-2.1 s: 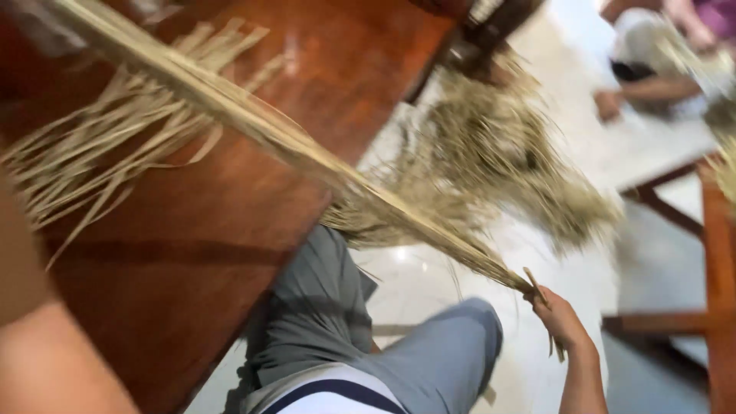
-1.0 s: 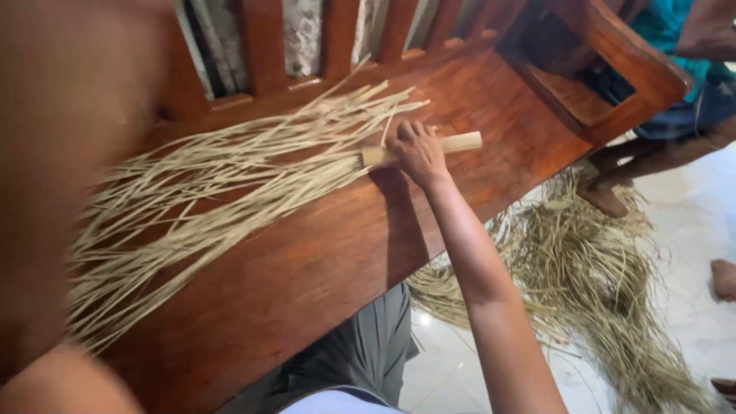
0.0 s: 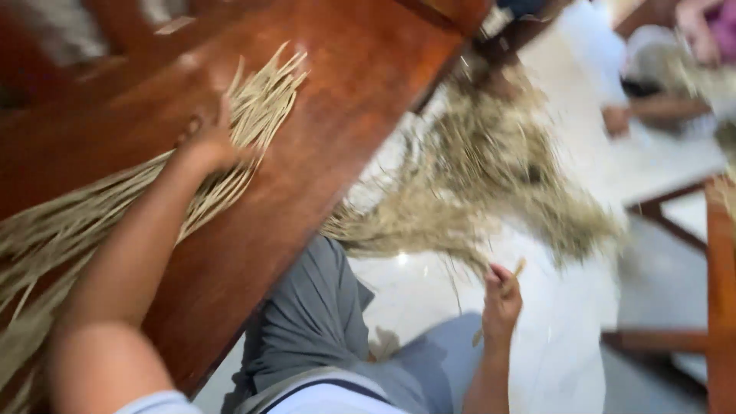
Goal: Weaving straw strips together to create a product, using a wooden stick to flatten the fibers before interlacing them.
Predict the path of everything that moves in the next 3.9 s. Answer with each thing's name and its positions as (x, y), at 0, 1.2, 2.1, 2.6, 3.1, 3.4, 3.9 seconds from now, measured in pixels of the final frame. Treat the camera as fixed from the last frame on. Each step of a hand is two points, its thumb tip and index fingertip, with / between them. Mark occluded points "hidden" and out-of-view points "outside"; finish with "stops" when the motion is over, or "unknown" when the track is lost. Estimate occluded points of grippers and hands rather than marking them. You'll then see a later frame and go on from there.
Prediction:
flat wooden stick: (500, 299) (503, 306) (443, 313) (445, 297) (432, 263) (450, 270) (487, 302)
large bundle of flattened straw strips: (144, 190) (171, 147) (281, 100) stops
left hand: (262, 144)/(220, 95) (291, 72)/(279, 47) (411, 273)/(408, 271) (425, 255)/(426, 253) (412, 246)/(410, 247) (413, 224)/(424, 223) (404, 229)/(416, 217)
right hand: (490, 275)/(493, 267) (485, 302)/(484, 296) (457, 290)/(451, 289) (446, 283)/(439, 279) (422, 273)/(429, 261) (454, 282)/(448, 272) (464, 305)/(463, 303)

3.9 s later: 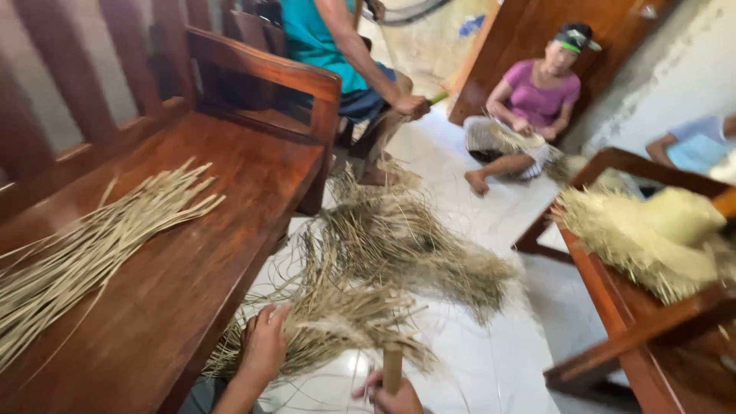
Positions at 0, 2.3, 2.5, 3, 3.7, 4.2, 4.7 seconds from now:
flat wooden stick: (392, 374) (364, 406) (385, 387) (628, 337) (410, 357) (410, 333) (492, 366)
a few long straw strips: (333, 324) (358, 360) (365, 367) (553, 350) (396, 344) (398, 336) (424, 334)
left hand: (282, 334)/(291, 315) (350, 397)/(348, 411) (342, 394)/(353, 398) (323, 378)/(331, 373) (391, 349)/(382, 356) (398, 341)/(399, 343) (333, 338)/(332, 365)
right hand: (372, 389)/(369, 388) (339, 411)/(337, 407) (365, 386)/(369, 367) (607, 327)/(613, 330) (401, 330)/(410, 345) (397, 308)/(412, 325) (498, 340)/(499, 359)

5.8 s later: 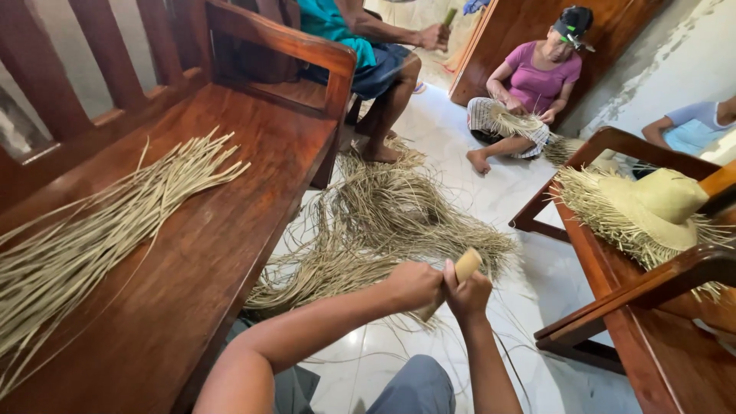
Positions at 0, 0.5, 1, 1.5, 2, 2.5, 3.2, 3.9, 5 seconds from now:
flat wooden stick: (451, 282) (516, 327) (486, 313) (445, 295) (438, 293) (503, 329) (471, 296) (446, 284) (431, 294)
a few long straw strips: (444, 282) (456, 308) (447, 310) (436, 284) (430, 286) (439, 295) (425, 280) (429, 296) (420, 283)
left hand: (434, 291)/(427, 293) (402, 300)/(396, 303) (330, 204)/(331, 204) (436, 284)/(426, 289) (421, 290)/(417, 297) (370, 273)/(373, 282) (409, 278)/(404, 275) (416, 303)/(412, 309) (418, 291)/(415, 291)
right hand: (444, 265)/(452, 283) (515, 307)/(521, 323) unknown

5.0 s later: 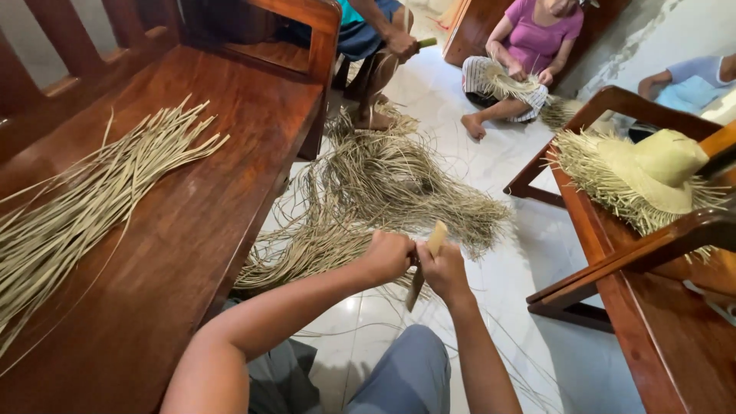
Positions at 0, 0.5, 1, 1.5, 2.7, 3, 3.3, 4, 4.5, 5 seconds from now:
flat wooden stick: (425, 266) (406, 266) (465, 286) (527, 283) (487, 285) (548, 338) (482, 249) (426, 228) (491, 326) (461, 339)
a few long straw strips: (414, 255) (397, 263) (411, 270) (365, 184) (420, 274) (390, 250) (402, 224) (407, 237) (385, 265) (379, 216)
left hand: (411, 263)/(409, 263) (391, 266)/(388, 274) (338, 261)/(334, 267) (313, 193)/(310, 194) (352, 268)/(350, 277) (257, 189)/(250, 193) (372, 218)/(367, 222) (399, 243)/(393, 255) (294, 211)/(292, 228) (369, 237)/(377, 236)
right hand: (415, 245)/(417, 254) (397, 245)/(409, 264) (470, 273)/(470, 287) (515, 280)/(517, 280) (484, 281)/(493, 286) (555, 316)/(555, 335) (479, 240)/(482, 223) (414, 214)/(426, 232) (498, 305)/(501, 318) (446, 329)/(432, 344)

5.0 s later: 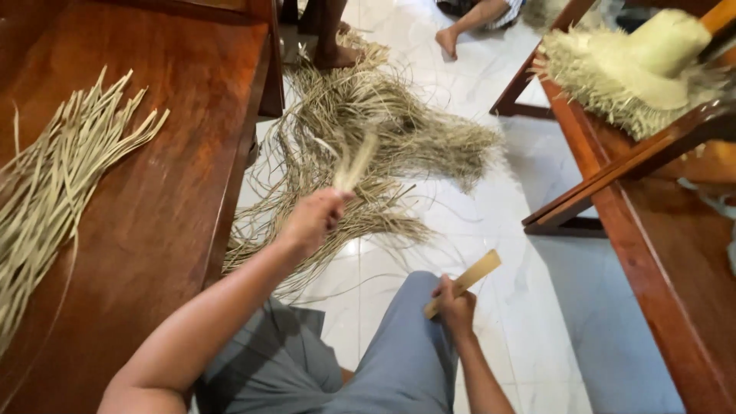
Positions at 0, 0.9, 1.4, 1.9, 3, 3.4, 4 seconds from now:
flat wooden stick: (462, 283) (437, 163) (559, 238) (415, 190) (565, 241) (518, 175) (405, 175)
a few long straw strips: (351, 170) (393, 203) (374, 219) (390, 210) (378, 209) (363, 160) (384, 199)
left hand: (343, 198)/(352, 194) (383, 218)/(389, 235) (215, 202)/(222, 205) (376, 224)/(373, 226) (210, 171)/(205, 177) (314, 174)/(315, 177) (375, 208)/(375, 212)
right hand: (445, 275)/(432, 292) (408, 168)/(405, 184) (538, 233)/(544, 249) (394, 206)/(393, 209) (542, 236)/(548, 258) (493, 182)/(499, 170) (379, 188)/(388, 204)

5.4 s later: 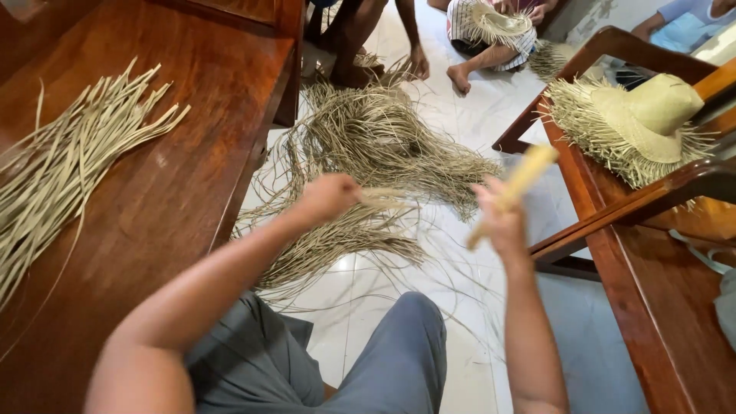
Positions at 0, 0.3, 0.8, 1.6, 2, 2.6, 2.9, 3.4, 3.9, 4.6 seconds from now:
flat wooden stick: (512, 193) (425, 188) (412, 186) (561, 251) (437, 174) (412, 176) (456, 184) (508, 226) (469, 163) (418, 185)
a few long straw strips: (385, 195) (397, 204) (393, 221) (430, 225) (399, 214) (394, 210) (403, 226) (360, 198) (391, 181) (384, 214)
left hand: (355, 196)/(354, 199) (392, 215)/(387, 214) (391, 230)/(380, 237) (228, 154)/(215, 155) (382, 199)/(374, 202) (390, 217)/(382, 233) (366, 242)/(367, 266) (178, 146)/(196, 162) (344, 135)/(353, 157) (408, 222)/(399, 233)
right hand: (482, 204)/(487, 184) (394, 198)/(398, 215) (395, 193)/(415, 217) (552, 250)/(555, 266) (409, 189)/(407, 190) (394, 185)/(410, 210) (436, 191)/(447, 207) (499, 227)/(502, 244) (444, 179)/(464, 200) (400, 200)/(419, 219)

